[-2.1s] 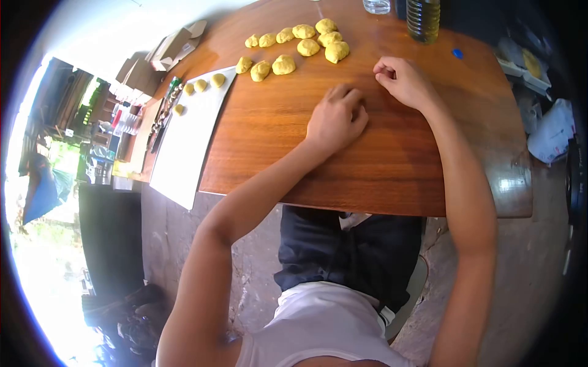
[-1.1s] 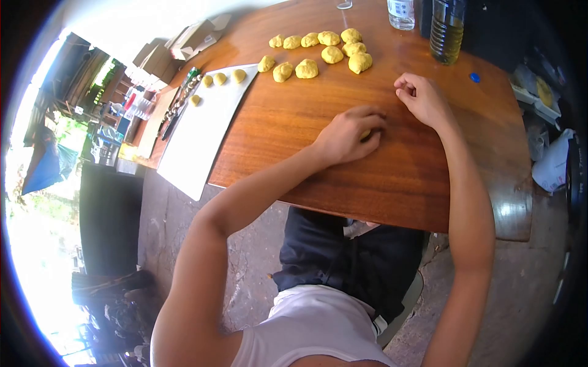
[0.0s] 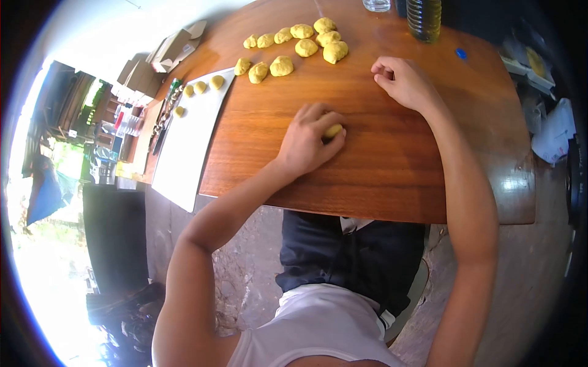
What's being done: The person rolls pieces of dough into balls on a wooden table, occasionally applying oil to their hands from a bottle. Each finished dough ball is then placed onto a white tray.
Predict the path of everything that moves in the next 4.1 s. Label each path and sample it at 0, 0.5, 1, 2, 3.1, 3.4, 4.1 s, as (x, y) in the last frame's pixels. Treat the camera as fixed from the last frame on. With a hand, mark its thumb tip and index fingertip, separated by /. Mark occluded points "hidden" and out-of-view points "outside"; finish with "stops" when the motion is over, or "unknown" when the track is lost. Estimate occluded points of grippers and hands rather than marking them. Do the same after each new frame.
yellow dough ball: (331, 131) (327, 136) (319, 127) (331, 109) (330, 111) (330, 112) hidden
left hand: (347, 135)/(346, 125) (338, 135)/(333, 126) (331, 122)/(327, 116) (343, 104)/(337, 102) (367, 101)/(363, 97) (343, 106)/(339, 101) (380, 128)/(376, 119)

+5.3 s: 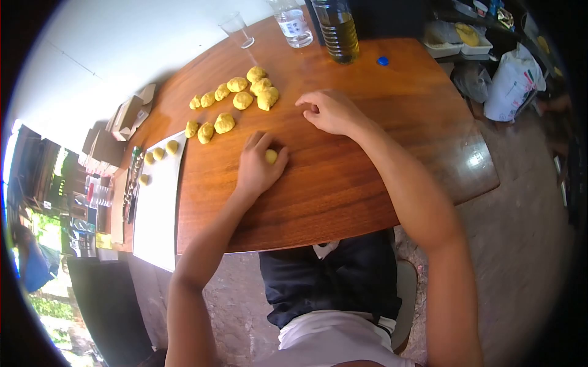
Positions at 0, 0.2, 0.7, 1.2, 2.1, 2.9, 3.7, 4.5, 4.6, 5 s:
yellow dough ball: (270, 156) hidden hidden hidden (265, 181) hidden (284, 159) (273, 174) (289, 160) (279, 166)
left hand: (285, 151)/(280, 144) (302, 170)/(302, 161) (308, 182)/(309, 174) (301, 178)/(298, 174) (274, 176)/(268, 173) (290, 175)/(286, 168) (302, 153)/(300, 139) (283, 165)/(284, 158) (302, 153)/(301, 147) (294, 161)/(291, 154)

